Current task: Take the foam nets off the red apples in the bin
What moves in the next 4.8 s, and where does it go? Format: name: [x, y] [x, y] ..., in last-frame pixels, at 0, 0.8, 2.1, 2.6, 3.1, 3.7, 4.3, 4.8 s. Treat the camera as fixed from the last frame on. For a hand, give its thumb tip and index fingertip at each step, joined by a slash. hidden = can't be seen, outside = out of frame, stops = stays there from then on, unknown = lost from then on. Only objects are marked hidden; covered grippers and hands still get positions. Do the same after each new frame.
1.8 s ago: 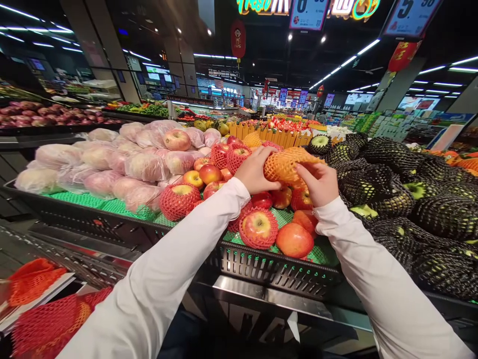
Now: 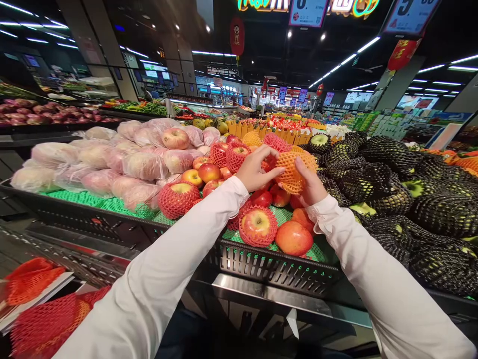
apple in orange foam net: [292, 172] [297, 174] [298, 180] [297, 182] [297, 175] [308, 167] [289, 164] [261, 198]
red foam net: [276, 144] [273, 154] [267, 166] [268, 168] [271, 172] [264, 189] [245, 145] [246, 146]
dark red apple: [261, 198] [261, 198] [261, 198] [261, 198] [261, 198] [264, 199] [257, 141] [257, 140]
left hand: [284, 168]/[278, 161] [270, 162]/[278, 135] [284, 169]/[277, 160] [285, 163]/[275, 164] [282, 170]/[285, 164] [272, 210]/[259, 189] [268, 149]/[247, 135] [267, 147]/[246, 132]
right hand: [295, 159]/[288, 156] [297, 157]/[283, 160] [301, 159]/[284, 169] [299, 159]/[284, 167] [303, 153]/[291, 161] [315, 152]/[319, 156] [284, 173]/[299, 155] [269, 209]/[256, 190]

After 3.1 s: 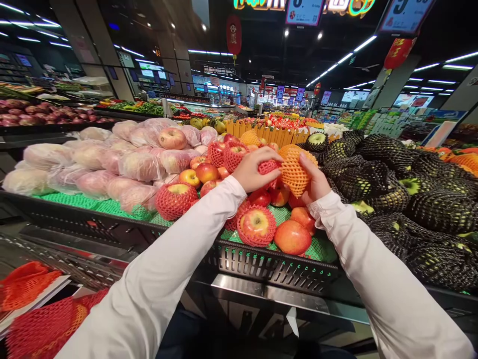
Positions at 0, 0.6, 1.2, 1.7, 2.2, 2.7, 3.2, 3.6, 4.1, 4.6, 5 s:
apple in orange foam net: [295, 174] [305, 166] [286, 163] [258, 198] stops
red foam net: [269, 172] [262, 188] [243, 144] [244, 145] [246, 146] [252, 151] [259, 155] [248, 148] [251, 147] [260, 154] [274, 166]
dark red apple: [260, 197] [262, 198] [254, 140] [255, 139] [258, 141] [263, 150] [280, 171] [280, 171] [268, 184] [266, 186] hidden
left hand: [279, 169]/[283, 163] [270, 209]/[258, 188] [265, 148]/[245, 134] [265, 147]/[244, 131] [267, 149]/[246, 134] [270, 157]/[254, 141] [270, 152]/[264, 150] [255, 153]/[243, 127] [256, 141]/[249, 137] [257, 135]/[250, 137] [280, 166]/[271, 147]
right hand: [301, 152]/[289, 160] [313, 151]/[316, 154] [282, 172]/[296, 154] [267, 208]/[254, 190] [273, 208]/[254, 188] [269, 204]/[261, 183] [265, 181]/[284, 157] [267, 182]/[288, 161] [263, 192]/[272, 175] [265, 180]/[272, 167] [283, 163]/[285, 161]

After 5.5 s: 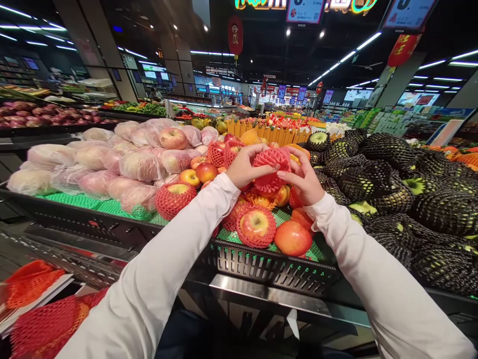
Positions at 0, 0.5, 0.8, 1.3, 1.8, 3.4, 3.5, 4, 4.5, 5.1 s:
red foam net: [271, 169] [274, 165] [278, 165] [280, 180] [273, 177] [277, 184] [276, 184] [279, 180] [278, 166] [278, 171]
dark red apple: hidden hidden hidden hidden hidden [277, 187] [276, 187] [279, 183] [275, 167] [278, 172]
left hand: [278, 169]/[268, 162] [259, 164]/[265, 148] [265, 168]/[268, 160] [269, 152]/[266, 154] [267, 165]/[266, 160] [260, 173]/[262, 168] [267, 169]/[269, 164] [274, 199]/[273, 167] [273, 183]/[271, 152] [275, 182]/[282, 154]
right hand: [280, 175]/[285, 151] [288, 173]/[292, 162] [302, 168]/[305, 167] [295, 168]/[300, 169] [283, 167]/[284, 171] unknown

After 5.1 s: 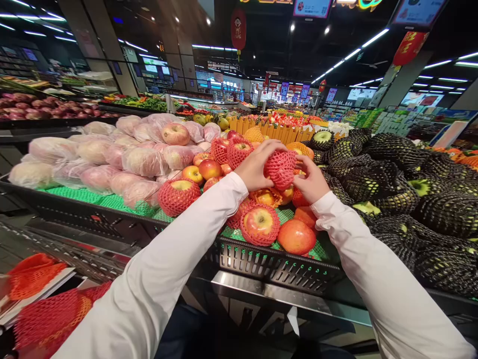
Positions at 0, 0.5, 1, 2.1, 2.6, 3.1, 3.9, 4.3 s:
red foam net: [282, 170] [290, 160] [293, 154] hidden [329, 156] stops
dark red apple: [282, 171] [290, 163] [292, 160] hidden [327, 159] stops
red-yellow apple: [305, 216] [305, 216] [305, 216] [305, 216] [305, 216] [316, 215] [269, 150] [270, 173]
left hand: [279, 180]/[287, 152] [284, 164]/[275, 158] [286, 158]/[277, 153] [294, 236]/[299, 214] [287, 249]/[303, 231] [284, 249]/[303, 226] [269, 163]/[269, 145] [271, 187]/[273, 161]
right hand: [289, 176]/[291, 158] [296, 165]/[298, 157] [298, 157]/[299, 155] unknown

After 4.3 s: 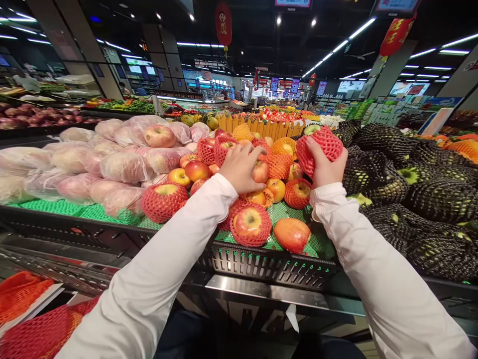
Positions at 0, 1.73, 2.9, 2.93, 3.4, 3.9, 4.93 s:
red foam net: [319, 151] [294, 186] [309, 235] stops
dark red apple: [317, 154] [292, 187] [309, 232] stops
large red apple: [291, 234] [232, 113] [234, 124] [233, 124] [211, 155] [220, 176] [224, 179]
left hand: [262, 185]/[263, 158] [218, 106]/[220, 106] [237, 117]/[227, 117] [240, 119]/[225, 115] [227, 160]/[207, 145] [228, 176]/[210, 162] unknown
right hand: [310, 140]/[330, 141] [283, 197]/[283, 177] [277, 203]/[283, 200] [276, 190]/[282, 190] [302, 148]/[305, 156] [292, 159]/[296, 163] [291, 154]/[294, 162]

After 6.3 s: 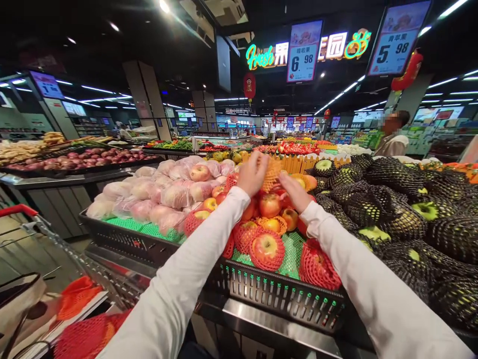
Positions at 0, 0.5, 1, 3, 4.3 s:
orange foam net: [271, 174] [275, 181] [275, 185] [275, 204] [272, 201]
left hand: [264, 160]/[261, 166] [277, 184]/[269, 181] [277, 180]/[276, 182] [264, 197]/[267, 195] [275, 186]/[267, 185]
right hand: [276, 173]/[275, 186] [280, 182]/[283, 181] [283, 182]/[282, 177] [268, 192]/[270, 196] [277, 196]/[276, 198]

